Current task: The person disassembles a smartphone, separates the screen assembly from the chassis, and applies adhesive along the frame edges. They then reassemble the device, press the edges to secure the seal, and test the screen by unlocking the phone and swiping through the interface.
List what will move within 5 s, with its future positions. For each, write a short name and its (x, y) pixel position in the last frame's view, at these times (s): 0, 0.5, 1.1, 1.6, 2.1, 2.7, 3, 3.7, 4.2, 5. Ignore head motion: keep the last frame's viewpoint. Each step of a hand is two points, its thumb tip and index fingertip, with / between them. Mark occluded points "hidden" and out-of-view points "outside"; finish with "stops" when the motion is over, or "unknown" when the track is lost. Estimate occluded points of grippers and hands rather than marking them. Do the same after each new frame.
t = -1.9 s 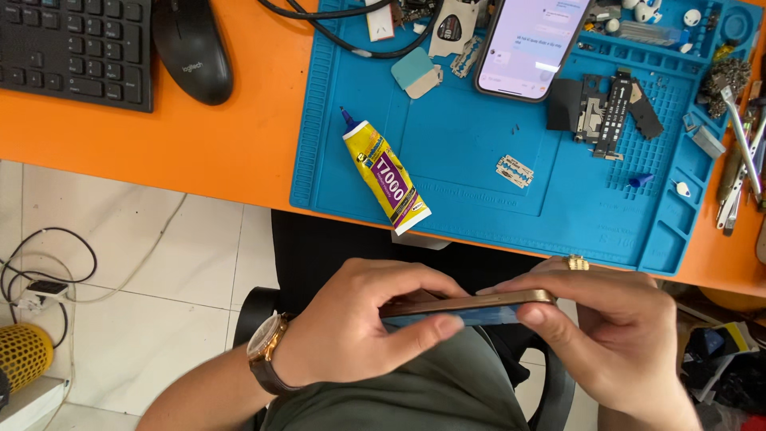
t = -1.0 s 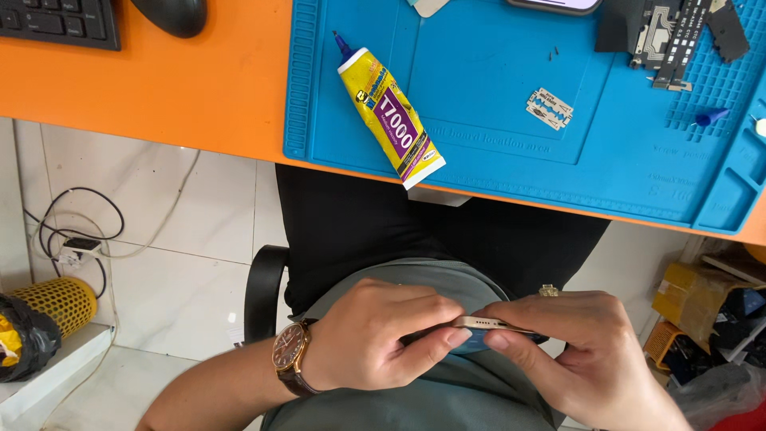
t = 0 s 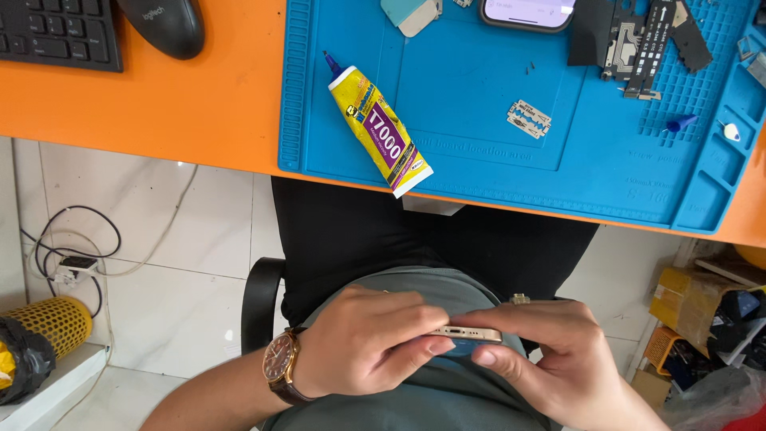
gold smartphone: (457, 338) (456, 342) (462, 322) (457, 320) (468, 304) (491, 275) (507, 258) (512, 249) (498, 242) (499, 260)
left hand: (442, 347)/(437, 336) (452, 354)/(450, 332) (423, 337)/(440, 306) (459, 337)/(451, 309) (451, 320)/(428, 282) (436, 282)/(461, 225) (420, 268)/(451, 206) (414, 268)/(438, 208) (444, 295)/(426, 203) (400, 246)/(420, 256)
right hand: (475, 358)/(459, 326) (458, 358)/(458, 334) (470, 345)/(467, 315) (480, 340)/(473, 314) (514, 328)/(507, 303) (544, 261)/(540, 241) (568, 241)/(560, 223) (584, 229)/(565, 209) (592, 237)/(548, 200) (584, 246)/(546, 216)

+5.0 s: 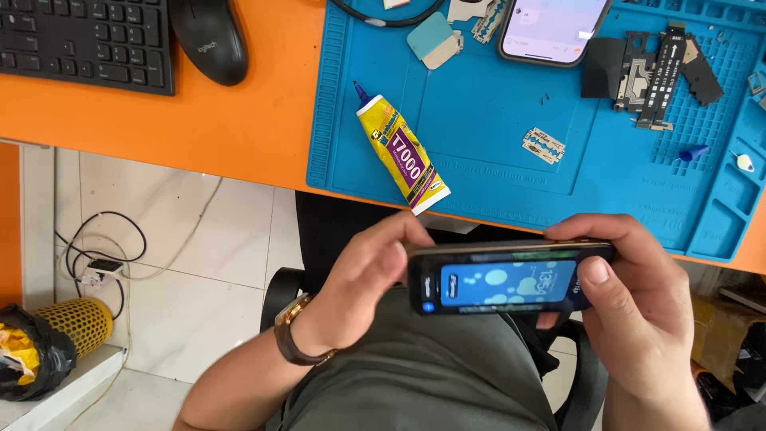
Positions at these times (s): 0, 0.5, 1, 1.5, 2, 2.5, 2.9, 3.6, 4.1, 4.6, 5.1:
gold smartphone: (509, 278) (475, 251) (463, 229) (458, 227) (456, 227) (461, 228) (456, 223) (438, 213) (439, 214) (447, 218) (439, 215)
left hand: (415, 259)/(433, 270) (431, 222)/(519, 263) (403, 209)/(501, 220) (397, 210)/(483, 208) (389, 214)/(472, 203) (393, 213)/(501, 212) (387, 207)/(477, 196) (366, 188)/(494, 194) (365, 186)/(497, 192) (375, 191)/(503, 198) (374, 174)/(503, 173)
right hand: (590, 267)/(555, 238) (557, 275)/(573, 211) (501, 317)/(510, 248) (462, 336)/(480, 258) (466, 340)/(483, 253) (459, 300)/(537, 231) (499, 298)/(527, 238) (478, 337)/(481, 287) (492, 329)/(479, 299) (500, 323)/(497, 249) (510, 314)/(467, 311)

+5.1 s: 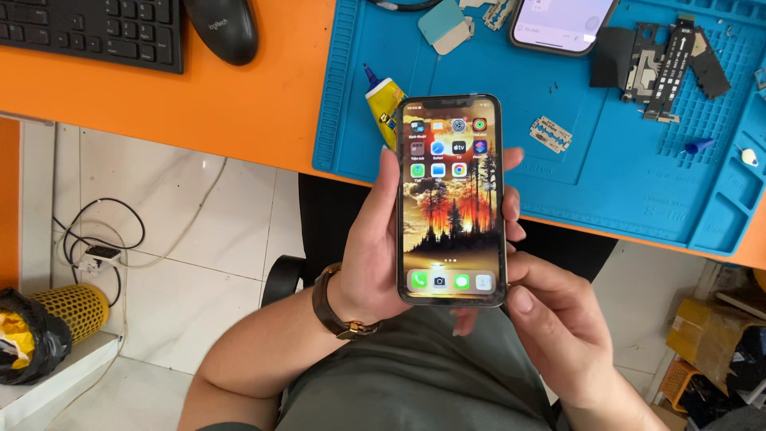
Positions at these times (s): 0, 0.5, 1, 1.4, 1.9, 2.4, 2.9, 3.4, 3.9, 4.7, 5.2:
gold smartphone: (450, 201) (451, 191) (444, 254) (446, 255) (461, 195) (481, 190) (484, 184) (569, 310) (567, 318) (547, 330) (477, 248)
left hand: (386, 158)/(514, 162) (374, 153)/(524, 160) (458, 282)/(483, 248) (459, 281)/(478, 246) (463, 196)/(487, 120) (496, 181)/(501, 118) (504, 196)/(551, 153) (559, 340)/(578, 296) (565, 342)/(581, 300) (546, 349)/(536, 328) (439, 283)/(450, 230)
right hand: (518, 299)/(474, 298) (532, 309)/(488, 290) (546, 339)/(526, 296) (548, 333)/(524, 296) (549, 294)/(510, 256) (543, 282)/(514, 325) (531, 297)/(488, 282) (625, 337)/(605, 271) (612, 357)/(601, 291) (557, 350)/(545, 315) (543, 270)/(543, 250)

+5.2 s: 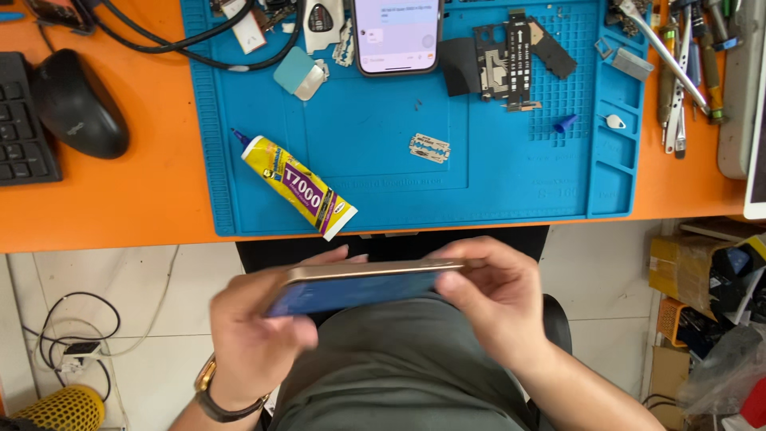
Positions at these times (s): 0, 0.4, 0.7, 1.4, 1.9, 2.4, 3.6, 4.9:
gold smartphone: (365, 285) (318, 281) (395, 253) (404, 243) (391, 249) (390, 244) (410, 247) (404, 246)
yellow and olive precision screwdriver: (711, 74) (711, 74) (711, 74) (711, 74) (711, 74) (711, 74) (715, 78) (518, 122)
left hand: (300, 347)/(333, 277) (319, 319)/(303, 274) (385, 285)/(415, 268) (420, 283)/(430, 259) (397, 286)/(425, 278) (416, 287)/(421, 267) (423, 295)/(427, 263) (405, 280)/(430, 263)
right hand: (444, 283)/(443, 262) (619, 148)/(590, 142) (746, 102)/(730, 80) (728, 41)/(732, 39) (424, 33)/outside (436, 63)/(396, 9) (765, 99)/(732, 91) (481, 116)/(492, 114)

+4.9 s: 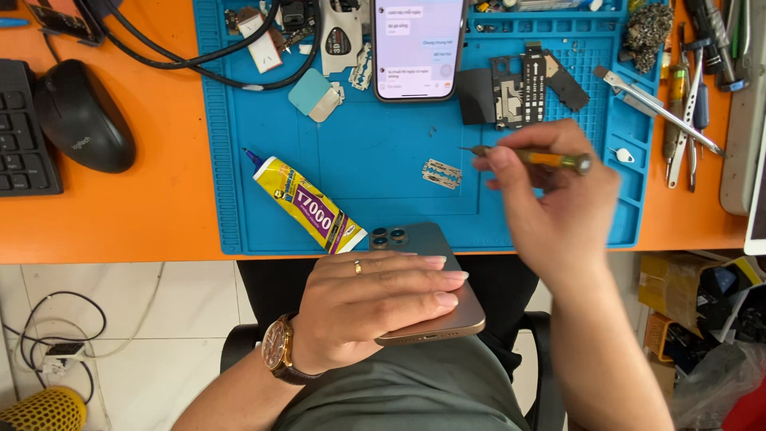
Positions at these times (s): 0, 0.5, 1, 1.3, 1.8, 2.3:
yellow and olive precision screwdriver: (535, 158) (510, 140) (626, 356) (611, 353) (595, 351) (611, 345)
left hand: (425, 320)/(449, 302) (430, 312)/(453, 299) (416, 281)/(444, 271) (420, 283)/(444, 270) (430, 284)/(442, 269) (434, 288)/(444, 273)
right hand: (500, 152)/(511, 150) (476, 134)/(488, 135) (631, 404)/(583, 325) (577, 403)/(537, 316) (504, 339)/(522, 311) (513, 330)/(530, 312)

